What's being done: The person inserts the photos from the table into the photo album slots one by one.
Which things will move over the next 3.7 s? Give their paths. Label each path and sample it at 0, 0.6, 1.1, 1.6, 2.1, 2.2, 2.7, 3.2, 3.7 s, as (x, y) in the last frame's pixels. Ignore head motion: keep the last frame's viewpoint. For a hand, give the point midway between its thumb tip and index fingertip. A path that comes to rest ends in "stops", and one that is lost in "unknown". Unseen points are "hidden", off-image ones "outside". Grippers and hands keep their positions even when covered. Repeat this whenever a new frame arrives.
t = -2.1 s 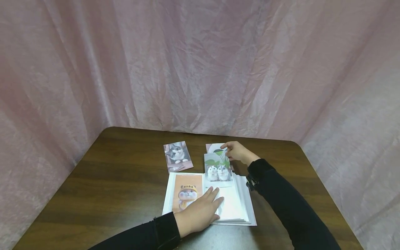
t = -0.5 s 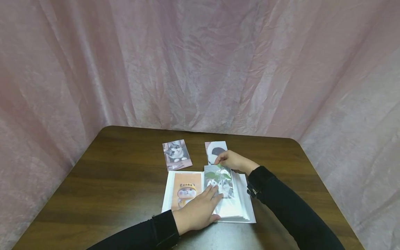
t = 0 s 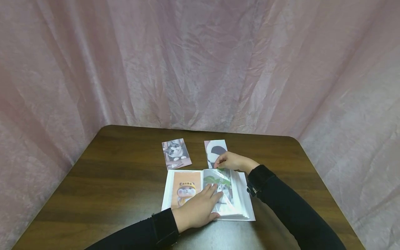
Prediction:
left hand: (219, 203) (220, 204) (220, 203) (217, 189) (197, 171) (191, 173) (176, 175) (169, 168) (165, 143)
right hand: (214, 167) (218, 163) (228, 164) (219, 173) (199, 180) (193, 188) (188, 208) (191, 214) (191, 215)

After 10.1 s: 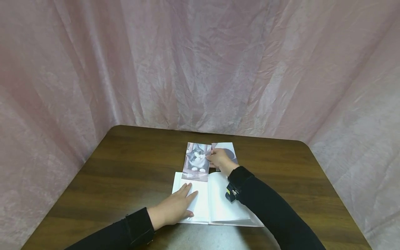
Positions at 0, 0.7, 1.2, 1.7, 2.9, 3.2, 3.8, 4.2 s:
pink photo of gray cat: (197, 162) (194, 172) (194, 176) (195, 188) (194, 194) stops
right hand: (207, 157) (201, 154) (199, 159) (197, 168) (195, 172) (195, 174) (215, 156) (229, 150)

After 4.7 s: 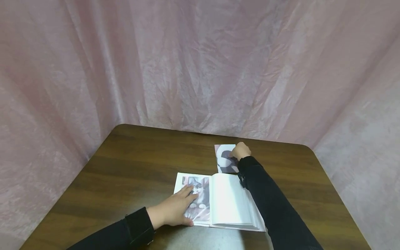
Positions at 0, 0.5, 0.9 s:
right hand: (231, 153) (234, 153) (237, 146)

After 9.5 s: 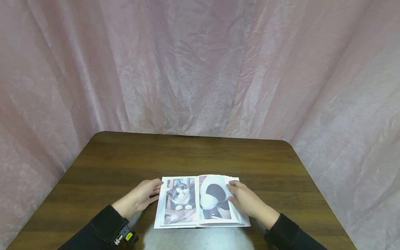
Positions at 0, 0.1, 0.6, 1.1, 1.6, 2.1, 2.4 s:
white photo album: (201, 201) (201, 201) (201, 199) (212, 198) (218, 198) stops
pink photo of gray cat: (181, 200) (181, 200) (182, 194) (192, 187) hidden hidden hidden
left hand: (163, 184) (161, 184) (167, 179) (188, 184) (214, 199) (215, 208) (217, 212)

